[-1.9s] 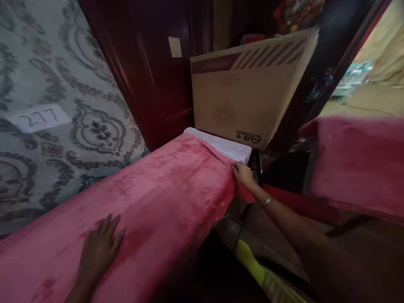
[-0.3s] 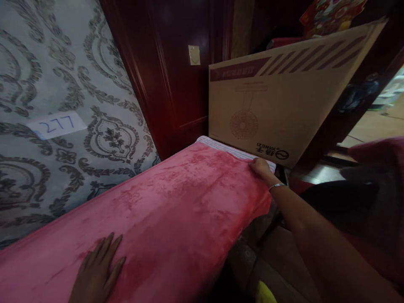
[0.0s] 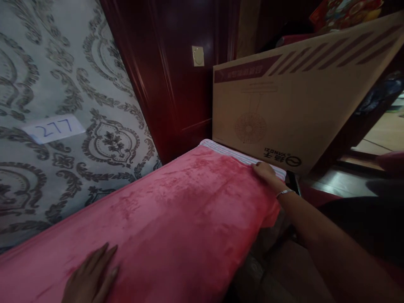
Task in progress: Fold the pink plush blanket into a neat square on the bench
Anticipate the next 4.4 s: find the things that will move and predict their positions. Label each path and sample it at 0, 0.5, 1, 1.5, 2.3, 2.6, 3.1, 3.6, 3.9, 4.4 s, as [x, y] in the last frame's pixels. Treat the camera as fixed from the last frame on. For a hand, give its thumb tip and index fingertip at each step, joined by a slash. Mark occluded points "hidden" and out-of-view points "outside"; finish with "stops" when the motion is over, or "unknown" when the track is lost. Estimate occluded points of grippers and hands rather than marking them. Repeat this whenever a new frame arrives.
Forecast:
pink plush blanket: [164, 227] [175, 221] [180, 218] [180, 220] [182, 217] [182, 221] [176, 224] [166, 226] [160, 224] [137, 247]
left hand: [111, 269]/[115, 249] [161, 211]/[159, 202] [161, 214]/[160, 203] [161, 217]/[162, 203] [163, 218]/[163, 201] [166, 218]/[164, 202] [166, 212]/[165, 200] [172, 239]/[174, 222] [174, 274]/[178, 245] [181, 282]/[182, 249]
right hand: [252, 166]/[254, 169] [225, 154]/[223, 155] [219, 152]/[220, 150] [214, 152]/[211, 150] [199, 154]/[198, 150] [199, 157]/[199, 153] [246, 165]/[246, 163] [266, 170]/[266, 171] [276, 171]/[277, 174] [269, 173]/[269, 168]

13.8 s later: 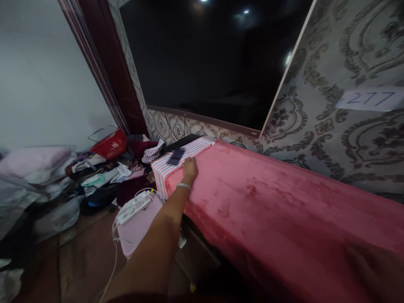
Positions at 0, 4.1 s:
pink plush blanket: [290, 215] [321, 245]
left hand: [192, 164]/[194, 160] [182, 146]/[184, 144]
right hand: [349, 248]/[340, 221] [367, 247]/[355, 245]

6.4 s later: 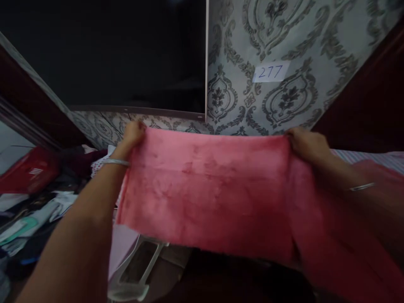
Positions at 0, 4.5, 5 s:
pink plush blanket: [246, 194] [231, 165] [243, 168]
right hand: [287, 138]/[285, 137] outside unknown

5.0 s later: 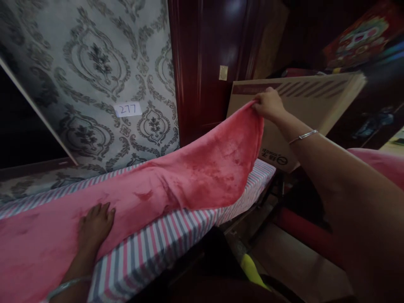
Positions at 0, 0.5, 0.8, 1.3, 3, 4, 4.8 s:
pink plush blanket: [142, 198] [131, 206] [135, 210] [137, 200] [223, 141] [211, 172] [186, 180]
left hand: [110, 210]/[108, 205] [179, 165]/[173, 149] [211, 154]/[209, 147] [193, 158]/[191, 151] [225, 86]/[227, 81] [220, 140]/[218, 136] [182, 153]/[180, 155]
right hand: [253, 104]/[253, 103] [212, 130]/[212, 125] [205, 143]/[206, 140] [236, 198]/[232, 193] [286, 124]/[285, 130] [256, 154]/[257, 159] [256, 159]/[258, 159]

